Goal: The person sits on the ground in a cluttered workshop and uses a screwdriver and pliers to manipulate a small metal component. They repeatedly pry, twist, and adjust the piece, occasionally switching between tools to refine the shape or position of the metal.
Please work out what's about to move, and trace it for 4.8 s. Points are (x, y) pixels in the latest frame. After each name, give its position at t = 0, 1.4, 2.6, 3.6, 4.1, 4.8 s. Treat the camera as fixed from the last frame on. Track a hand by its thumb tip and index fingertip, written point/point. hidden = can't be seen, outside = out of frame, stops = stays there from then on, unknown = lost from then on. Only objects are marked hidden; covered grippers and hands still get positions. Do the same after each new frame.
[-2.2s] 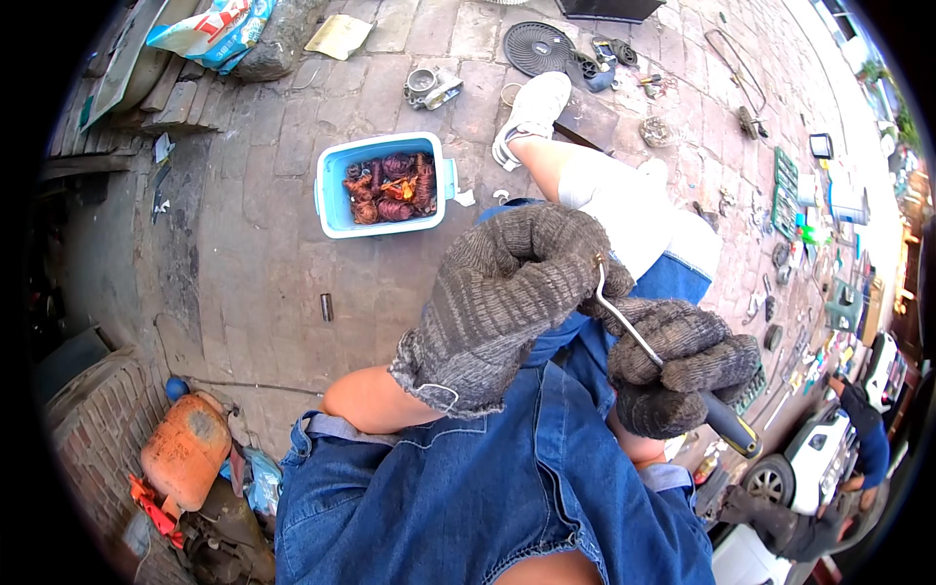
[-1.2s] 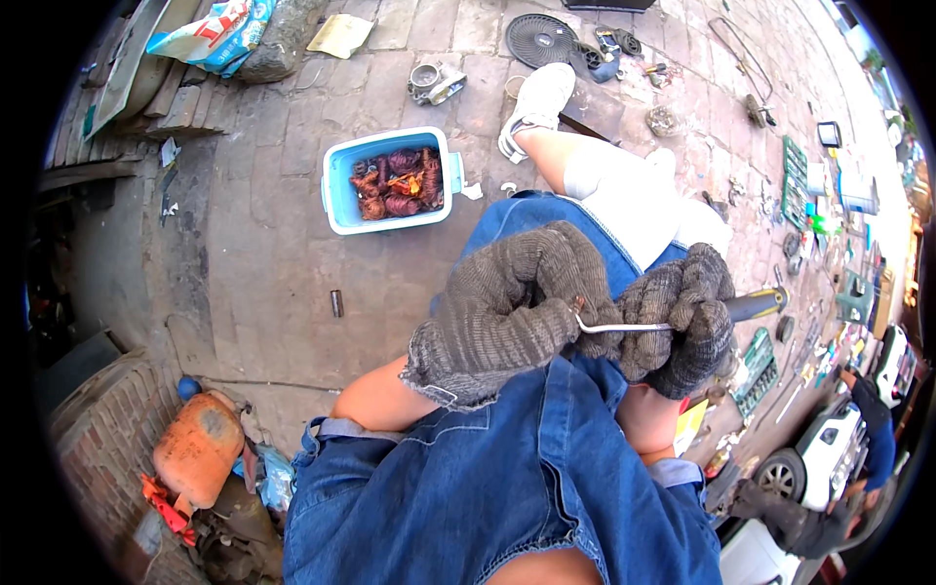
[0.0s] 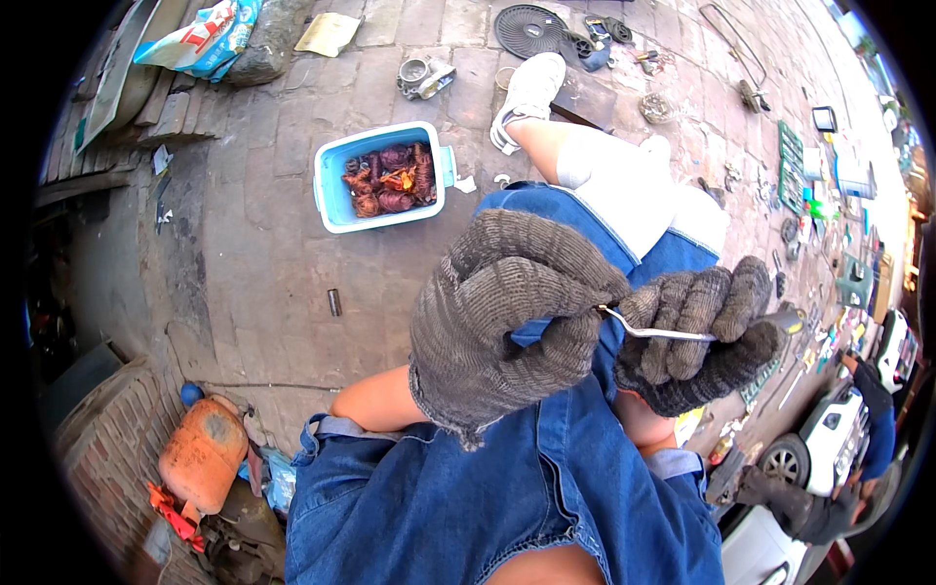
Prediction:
bent-tip screwdriver with black and yellow handle: (717, 336) (710, 297) (689, 292) (697, 299) (691, 293) (690, 295)
small copper-colored metal component: (601, 309) (622, 338) (604, 348) (618, 317) stops
left hand: (580, 303)/(581, 300) (611, 355)/(614, 325) (614, 353)/(576, 339) (597, 331)/(597, 304) (604, 330)/(612, 293) (601, 326)/(604, 290)
right hand: (786, 333)/(730, 334) (747, 247)/(723, 280) (711, 232)/(689, 258) (617, 336)/(661, 315) (616, 335)/(663, 306) (604, 337)/(651, 317)

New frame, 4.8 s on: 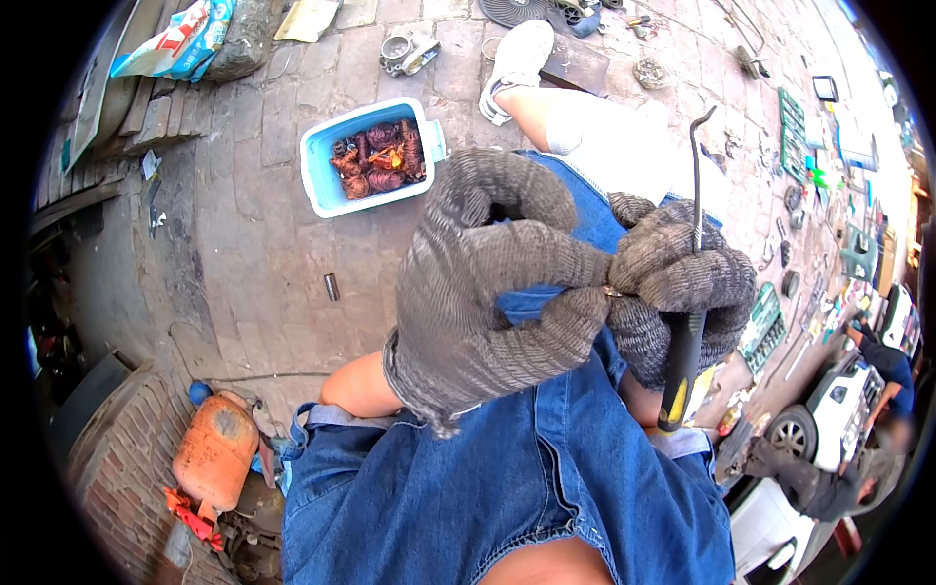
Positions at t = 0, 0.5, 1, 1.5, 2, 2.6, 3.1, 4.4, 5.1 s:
bent-tip screwdriver with black and yellow handle: (693, 269) (705, 264) (654, 336) (655, 330) (655, 329) (644, 315) (638, 305) (683, 340) (688, 346)
small copper-colored metal component: (610, 291) (598, 272) (562, 239) (560, 237) (559, 237) (551, 220) hidden (598, 255) (605, 268)
left hand: (594, 304)/(596, 265) (584, 289)/(580, 261) (540, 229)/(560, 226) (541, 232)/(550, 219) (553, 239)/(534, 245) (528, 225)/(543, 177) (552, 223)/(572, 210) (591, 266)/(578, 258) (586, 294)/(592, 257)
right hand: (597, 318)/(649, 294) (667, 346)/(661, 261) (656, 380)/(640, 324) (663, 371)/(638, 329) (678, 351)/(644, 323) (656, 336)/(634, 302) (634, 331)/(625, 296) (723, 344)/(677, 328) (723, 350)/(683, 332)

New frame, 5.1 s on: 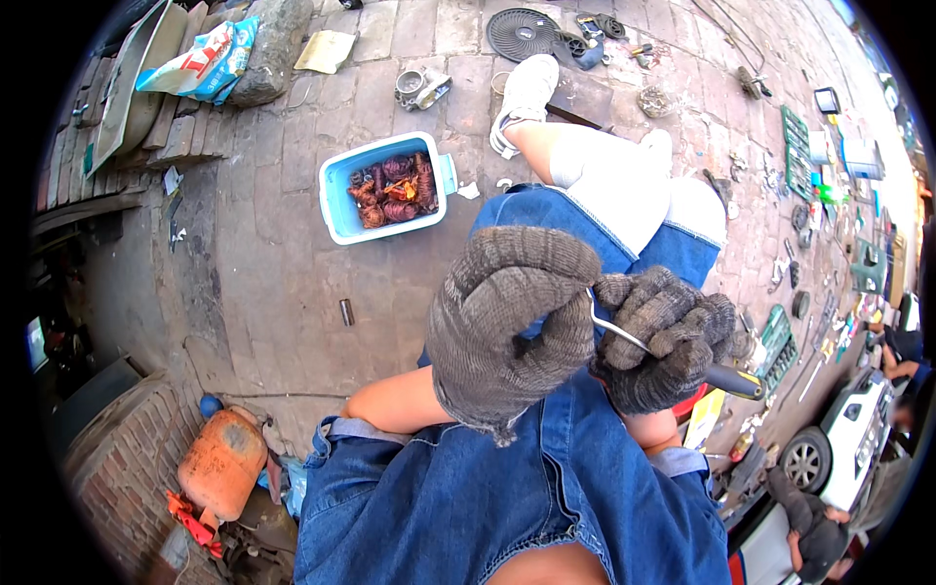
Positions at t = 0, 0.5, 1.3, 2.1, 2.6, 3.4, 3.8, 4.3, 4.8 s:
bent-tip screwdriver with black and yellow handle: (667, 358) (683, 368) (728, 356) (743, 138) (649, 126) (613, 132) (623, 107) (636, 105) (647, 100)
small copper-colored metal component: (589, 290) (608, 294) (548, 251) hidden hidden hidden (586, 102) (615, 106) (628, 96)
left hand: (573, 314)/(576, 279) (592, 339)/(597, 293) (545, 254)/(543, 252) (581, 110)/(571, 105) (571, 109)/(565, 104) (563, 108)/(558, 100) (584, 103)/(578, 106) (605, 103)/(607, 109) (621, 96)/(620, 92)
right hand: (699, 360)/(663, 346) (720, 380)/(681, 359) (749, 366)/(720, 338) (717, 121)/(714, 122) (636, 126)/(636, 119) (606, 131)/(606, 125) (618, 114)/(617, 99) (626, 111)/(628, 97) (636, 109)/(643, 91)

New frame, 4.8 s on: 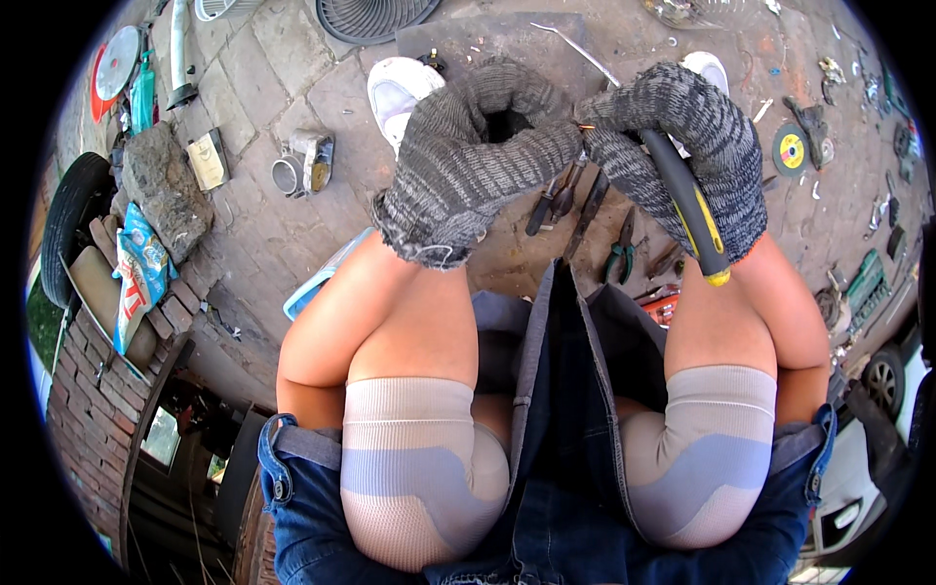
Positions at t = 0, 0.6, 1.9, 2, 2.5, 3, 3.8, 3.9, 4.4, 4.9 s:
bent-tip screwdriver with black and yellow handle: (643, 124) (660, 212) (670, 205) (735, 191) (669, 154) (738, 236) hidden hidden hidden hidden
small copper-colored metal component: (585, 127) (548, 93) (552, 134) (553, 137) (567, 151) (583, 168) (632, 236) (623, 236) (628, 237) (615, 297)
left hand: (564, 139)/(563, 111) (509, 106)/(521, 73) (533, 179)/(517, 133) (545, 184)/(526, 127) (576, 199)/(565, 153) (554, 186)/(556, 151) (605, 247)/(606, 210) (595, 244)/(596, 209) (603, 247)/(601, 215) (589, 311)/(609, 264)
right hand: (618, 153)/(625, 102) (643, 242)/(622, 227) (639, 212)/(633, 179) (659, 206)/(658, 164) (631, 203)/(607, 153) (701, 273)/(699, 257) unknown

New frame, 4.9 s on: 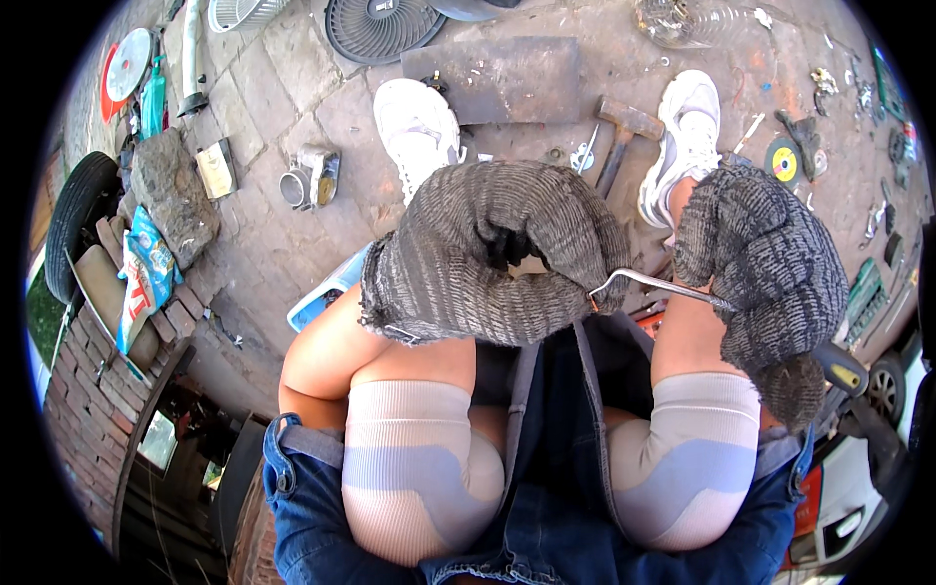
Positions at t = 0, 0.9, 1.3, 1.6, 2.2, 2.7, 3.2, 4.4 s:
bent-tip screwdriver with black and yellow handle: hidden (740, 277) (697, 301) (712, 217) (723, 146) (766, 71) (710, 130) (638, 125)
small copper-colored metal component: (594, 303) (595, 278) (587, 236) (589, 208) hidden hidden hidden hidden
left hand: (571, 315)/(588, 272) (582, 285)/(580, 261) (573, 243)/(566, 223) (568, 218)/(573, 183) (569, 192)/(578, 156) (527, 156)/(530, 139) (433, 80)/(428, 63) (480, 94)/(473, 78)

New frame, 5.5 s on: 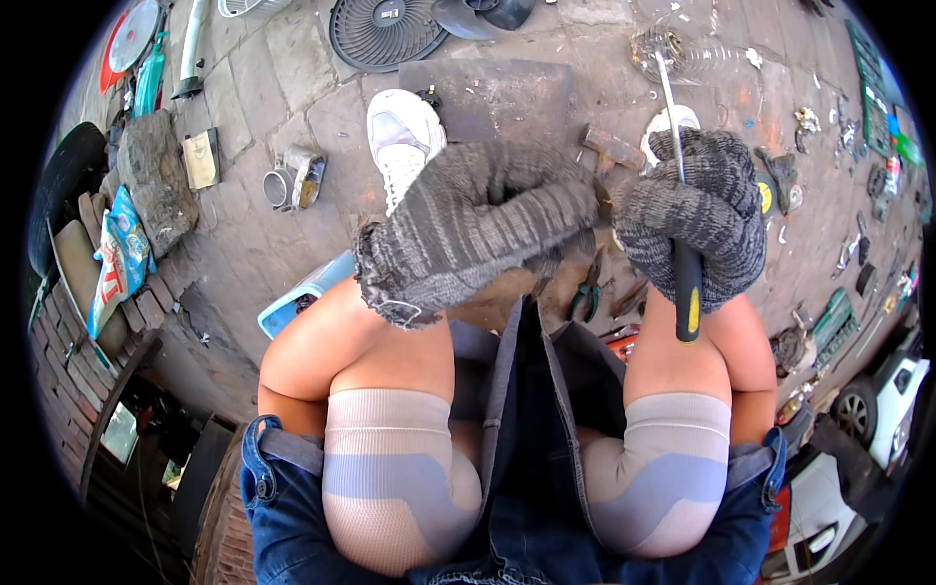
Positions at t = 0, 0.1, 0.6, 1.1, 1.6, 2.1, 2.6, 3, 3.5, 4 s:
bent-tip screwdriver with black and yellow handle: (683, 197) (673, 195) (742, 233) (663, 318) (640, 303) (613, 266) (756, 218) (683, 133) (615, 100) (641, 116)
small metal component: (601, 205) (603, 208) (587, 210) (561, 197) (554, 179) hidden hidden hidden hidden hidden
left hand: (577, 204)/(589, 189) (579, 206)/(590, 200) (567, 218)/(570, 183) (546, 207)/(538, 176) (540, 199)/(535, 169) (561, 234)/(570, 221) (531, 186)/(542, 163) (526, 159)/(534, 153) (536, 162)/(541, 155) (549, 164)/(550, 150)
right hand: (624, 226)/(634, 196) (624, 229)/(623, 203) (673, 260)/(682, 240) (653, 344)/(654, 317) (632, 323)/(627, 284) (591, 297)/(572, 259) (742, 198)/(719, 187) (663, 119)/(656, 106) (618, 102)/(612, 91) (625, 117)/(625, 102)

